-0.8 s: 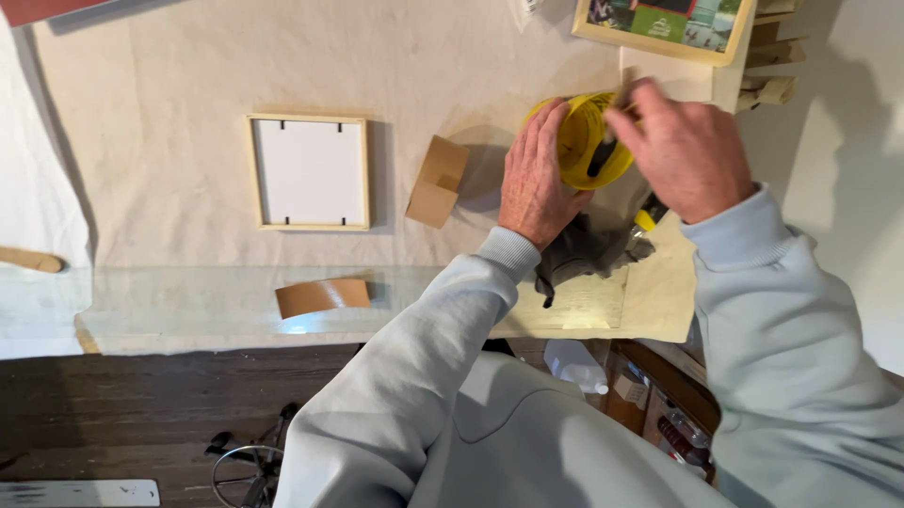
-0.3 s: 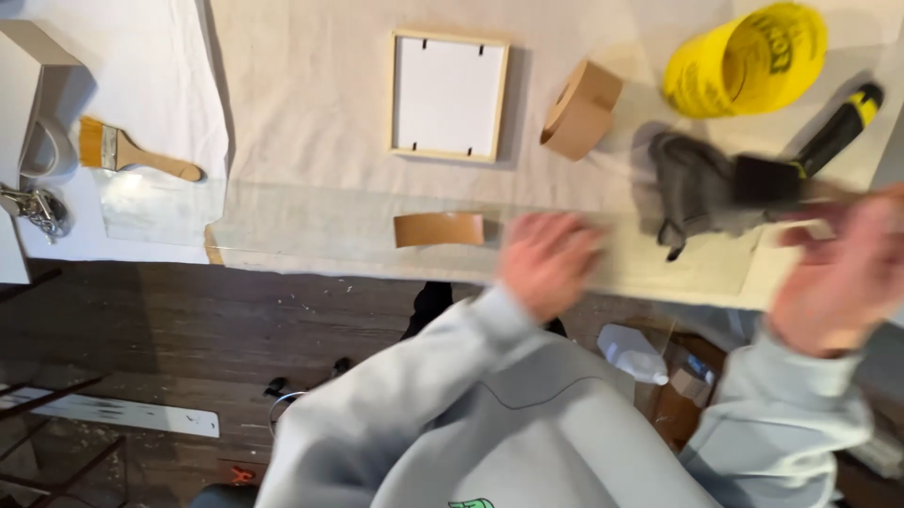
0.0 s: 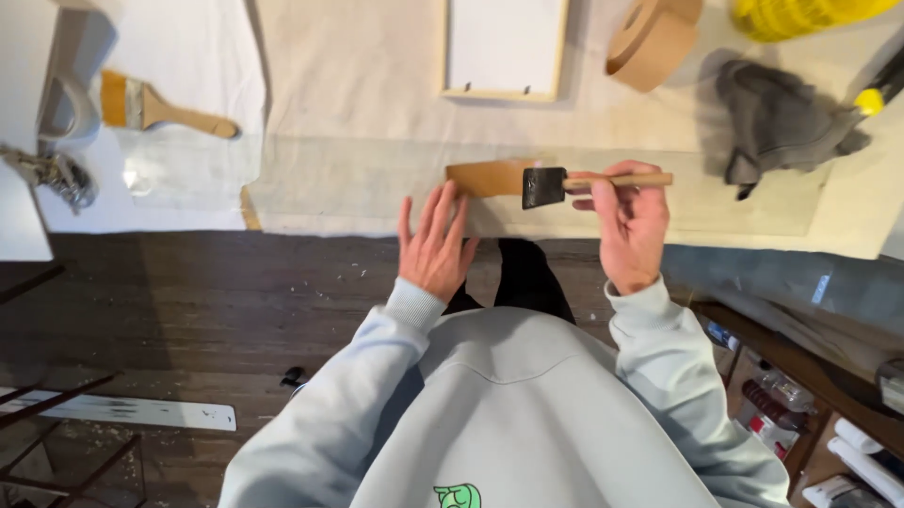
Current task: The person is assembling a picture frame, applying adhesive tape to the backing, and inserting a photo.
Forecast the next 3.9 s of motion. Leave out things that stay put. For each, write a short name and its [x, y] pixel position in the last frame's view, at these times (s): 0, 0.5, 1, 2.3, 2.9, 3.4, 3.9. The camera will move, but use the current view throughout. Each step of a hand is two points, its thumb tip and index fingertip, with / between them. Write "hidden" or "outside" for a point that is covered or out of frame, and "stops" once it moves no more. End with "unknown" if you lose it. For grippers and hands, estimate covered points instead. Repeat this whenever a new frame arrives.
black foam brush with wooden handle: [576, 183] [498, 204] [501, 200] [543, 204] [524, 207] [476, 204] [399, 209]
strip of brown paper tape: [493, 178] [482, 188] [488, 190] [496, 200] [491, 200] [470, 198] hidden
left hand: [477, 234]/[467, 196] [480, 232]/[462, 192] [479, 232]/[463, 193] [460, 218]/[465, 200] [461, 216]/[464, 196] [540, 249]/[522, 212] [548, 239]/[518, 209]
right hand: [600, 182]/[610, 174] [513, 199]/[524, 193] [516, 195]/[524, 190] [561, 198]/[570, 192] [532, 199]/[539, 193] [480, 194]/[480, 186] [419, 204]/[424, 191]

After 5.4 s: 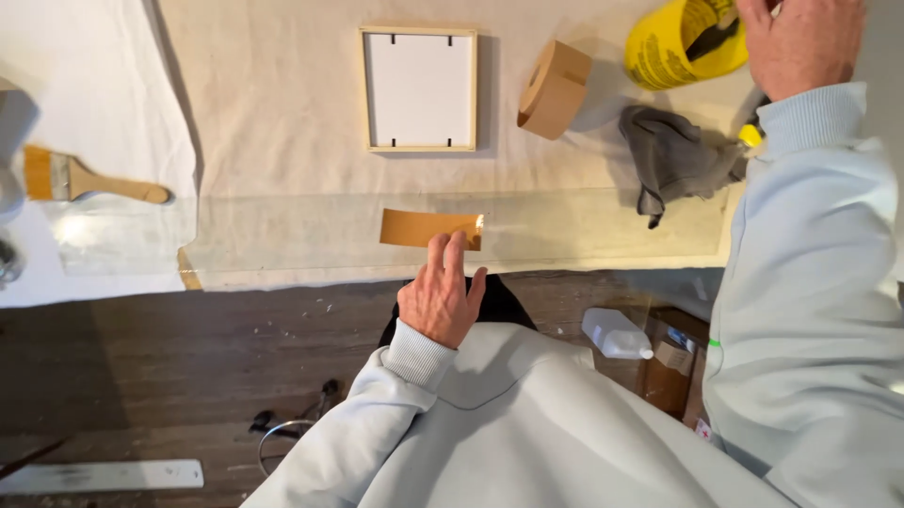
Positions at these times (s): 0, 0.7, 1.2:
black foam brush with wooden handle: [718, 35] outside hidden
strip of brown paper tape: [431, 229] [425, 210] [414, 215]
left hand: [483, 272]/[459, 230] [454, 259]/[436, 201] [377, 227]/[370, 168]
right hand: outside/[771, 15] [460, 207]/[463, 212] [458, 224]/[458, 214]

